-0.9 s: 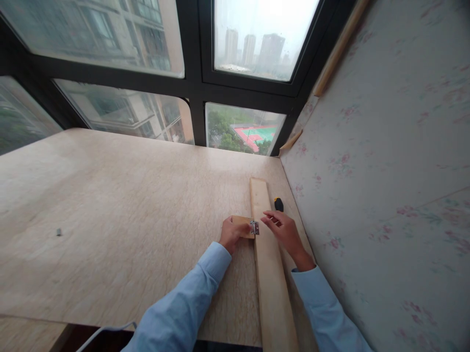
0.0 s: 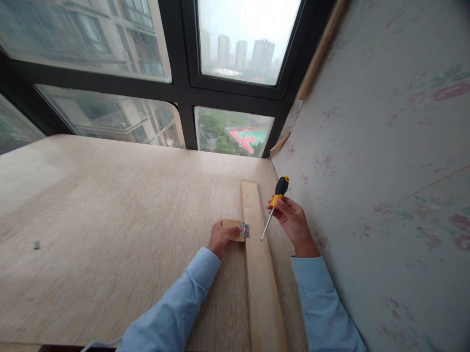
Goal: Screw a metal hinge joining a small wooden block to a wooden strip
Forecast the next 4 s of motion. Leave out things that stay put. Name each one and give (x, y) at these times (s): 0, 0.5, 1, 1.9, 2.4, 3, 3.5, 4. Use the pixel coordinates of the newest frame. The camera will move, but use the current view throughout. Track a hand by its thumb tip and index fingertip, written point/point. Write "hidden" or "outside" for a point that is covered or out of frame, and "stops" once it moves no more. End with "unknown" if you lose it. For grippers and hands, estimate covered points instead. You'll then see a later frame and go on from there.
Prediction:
yellow and black screwdriver: (276, 199) (265, 195) (258, 202) stops
right hand: (279, 201)/(273, 198) (264, 199)/(263, 191) (256, 205)/(254, 197) (255, 204)/(254, 196) (257, 206)/(255, 198) (259, 203)/(256, 195) (257, 204)/(256, 196) (250, 211)/(258, 199)

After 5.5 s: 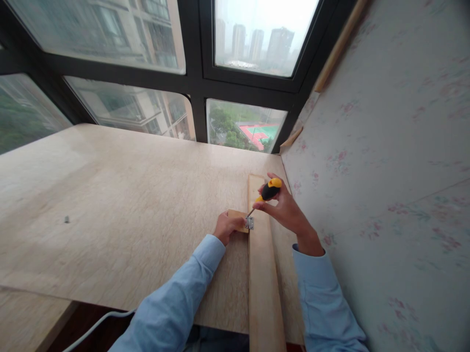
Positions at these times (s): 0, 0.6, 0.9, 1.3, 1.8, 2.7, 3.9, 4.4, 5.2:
right hand: (254, 203)/(266, 174) (257, 204)/(269, 172) (253, 200)/(267, 174) (259, 205)/(265, 174) (262, 203)/(271, 172) (259, 203)/(275, 168) (253, 204)/(273, 170) (250, 198)/(273, 172) (256, 203)/(264, 177)

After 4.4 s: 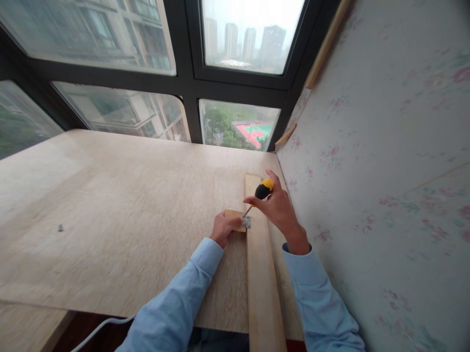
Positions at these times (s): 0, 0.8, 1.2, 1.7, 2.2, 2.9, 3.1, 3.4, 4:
yellow and black screwdriver: (258, 195) (257, 197) (257, 195) (260, 194) (258, 194) (263, 191) (273, 190) (282, 204) (278, 214)
right hand: (245, 198)/(267, 170) (251, 203)/(259, 176) (245, 198)/(259, 175) (246, 198)/(262, 175) (245, 198)/(258, 183) (251, 191)/(268, 190) (262, 185)/(278, 186) (271, 196)/(280, 193) (269, 211)/(276, 206)

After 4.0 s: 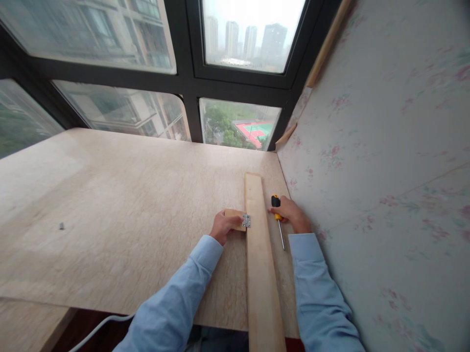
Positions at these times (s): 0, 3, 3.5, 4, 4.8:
small metal screw: (62, 226) (108, 195) (237, 211) (240, 218) hidden
right hand: (269, 210)/(276, 205) (156, 198)/(159, 188) (247, 212)/(248, 206) (246, 220)/(243, 215) (246, 223)/(239, 218)

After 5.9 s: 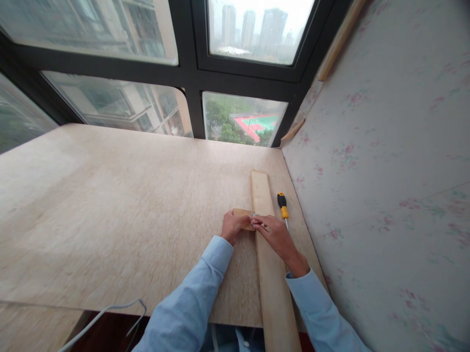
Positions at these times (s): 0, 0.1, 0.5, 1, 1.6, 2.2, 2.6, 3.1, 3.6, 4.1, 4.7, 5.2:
yellow and black screwdriver: (283, 209) (283, 209) (283, 209) (284, 210) (291, 205) (293, 206) (284, 206) (279, 206) (281, 201) (276, 208) (275, 206) (279, 211)
right hand: (255, 224)/(249, 218) (254, 223)/(249, 219) (255, 223)/(255, 217) (281, 213)/(285, 212) (293, 205)/(287, 200) (287, 211)/(288, 203) (283, 209)/(281, 200) (273, 210)/(281, 206) (276, 209)/(276, 191) (265, 211)/(275, 197) (265, 210)/(273, 199) (275, 215)/(281, 192)

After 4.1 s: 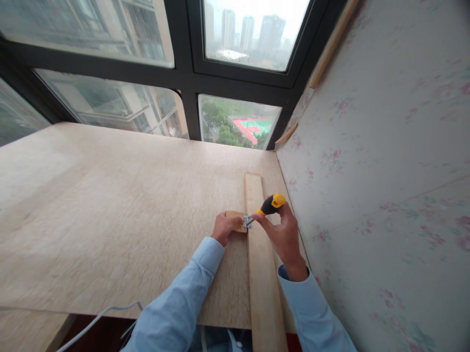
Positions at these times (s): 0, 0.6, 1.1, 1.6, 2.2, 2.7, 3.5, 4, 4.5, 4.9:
right hand: (255, 212)/(266, 199) (255, 211)/(264, 201) (264, 217)/(271, 194) (261, 214)/(270, 193) (256, 213)/(270, 194) (255, 215)/(272, 194) (256, 219)/(263, 195) stops

